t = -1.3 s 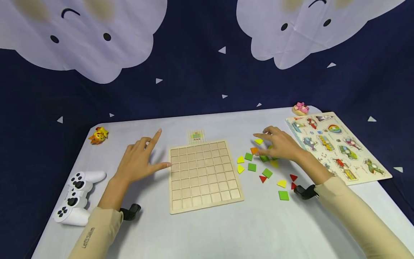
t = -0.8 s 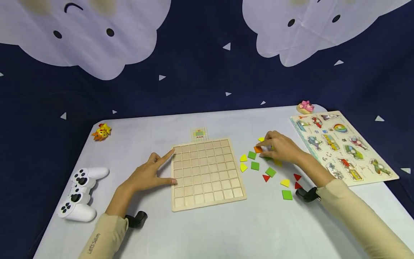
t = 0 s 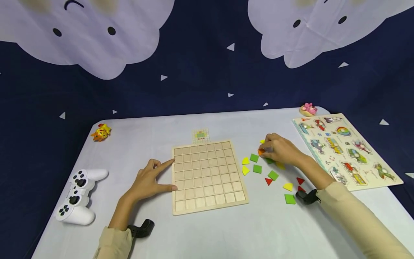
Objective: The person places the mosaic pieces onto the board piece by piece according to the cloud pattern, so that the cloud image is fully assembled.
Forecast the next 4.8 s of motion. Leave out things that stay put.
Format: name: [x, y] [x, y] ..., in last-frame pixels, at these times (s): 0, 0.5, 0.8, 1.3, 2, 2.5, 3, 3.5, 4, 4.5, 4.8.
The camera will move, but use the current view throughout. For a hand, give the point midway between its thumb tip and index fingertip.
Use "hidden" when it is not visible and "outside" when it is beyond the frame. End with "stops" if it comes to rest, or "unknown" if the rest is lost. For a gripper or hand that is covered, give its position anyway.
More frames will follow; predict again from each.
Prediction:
orange square tile: [261, 153] [263, 152] [254, 152] [226, 155] [204, 155] stops
yellow quarter-circle tile: [246, 161] [246, 161] [246, 161] [246, 161] [246, 161] [246, 161] [246, 161] [246, 161] [245, 160] [243, 157] [234, 158]
right hand: [261, 154] [262, 155] [254, 154] [225, 157] [203, 157] [202, 157] [219, 155] [246, 161] [247, 162] [245, 159] [237, 160]

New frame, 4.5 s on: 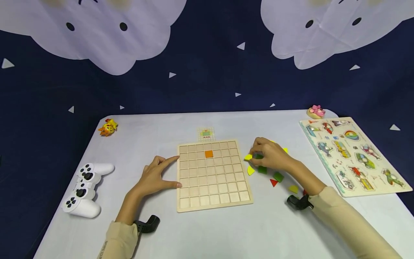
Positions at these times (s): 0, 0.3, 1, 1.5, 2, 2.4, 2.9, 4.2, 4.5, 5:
yellow quarter-circle tile: [248, 158] [240, 158] [214, 155] [201, 155] stops
yellow quarter-circle tile: [250, 170] [250, 170] [250, 170] [250, 170] [250, 170] [250, 170] [250, 170] [251, 168] [249, 165] [228, 161]
right hand: [251, 159] [242, 160] [217, 156] [204, 155] [203, 156] [209, 152] [239, 158] [254, 169] [253, 166] [231, 162]

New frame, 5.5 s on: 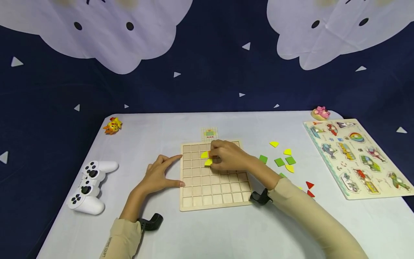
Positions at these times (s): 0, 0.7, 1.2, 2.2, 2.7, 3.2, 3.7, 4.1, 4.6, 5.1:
yellow quarter-circle tile: [208, 163] [196, 164] stops
right hand: [212, 163] [198, 164] [197, 164] [199, 163] [234, 151] [270, 144] [276, 145] stops

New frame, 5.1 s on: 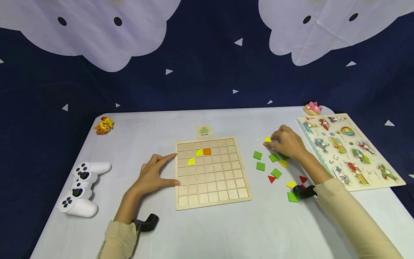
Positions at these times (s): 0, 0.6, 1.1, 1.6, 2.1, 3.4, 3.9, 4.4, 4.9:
yellow quarter-circle tile: [268, 140] [265, 138] [265, 139] [264, 140] [252, 144] [199, 168] [191, 168] stops
right hand: [271, 142] [267, 140] [268, 141] [267, 142] [254, 147] [203, 171] [194, 171] [194, 171] [220, 163]

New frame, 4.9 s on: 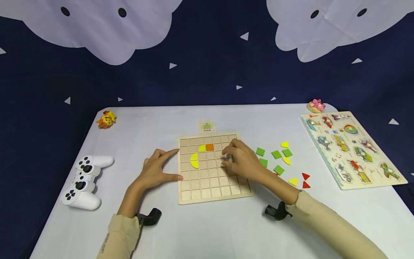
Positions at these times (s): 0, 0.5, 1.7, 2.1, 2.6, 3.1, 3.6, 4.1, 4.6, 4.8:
yellow quarter-circle tile: [287, 160] [287, 160] [287, 160] [286, 159] [287, 158] [286, 156] [278, 155] [243, 148] [221, 146] [219, 146]
right hand: [223, 160] [264, 153] [287, 160] [285, 161] [288, 160] [287, 159] [277, 158] [242, 151] [221, 148] [218, 147]

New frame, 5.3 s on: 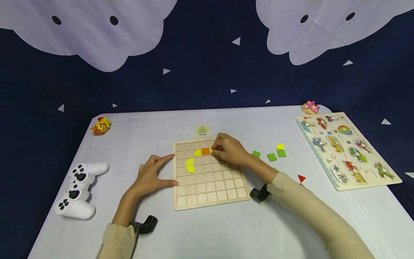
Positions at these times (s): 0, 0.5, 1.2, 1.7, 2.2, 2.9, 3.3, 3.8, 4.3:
yellow quarter-circle tile: [280, 147] [280, 147] [280, 147] [279, 145] [278, 145] [254, 148] [240, 151] [228, 154] [223, 156]
right hand: [213, 152] [248, 142] [285, 148] [282, 149] [281, 147] [256, 151] [241, 155] [230, 159] [225, 158]

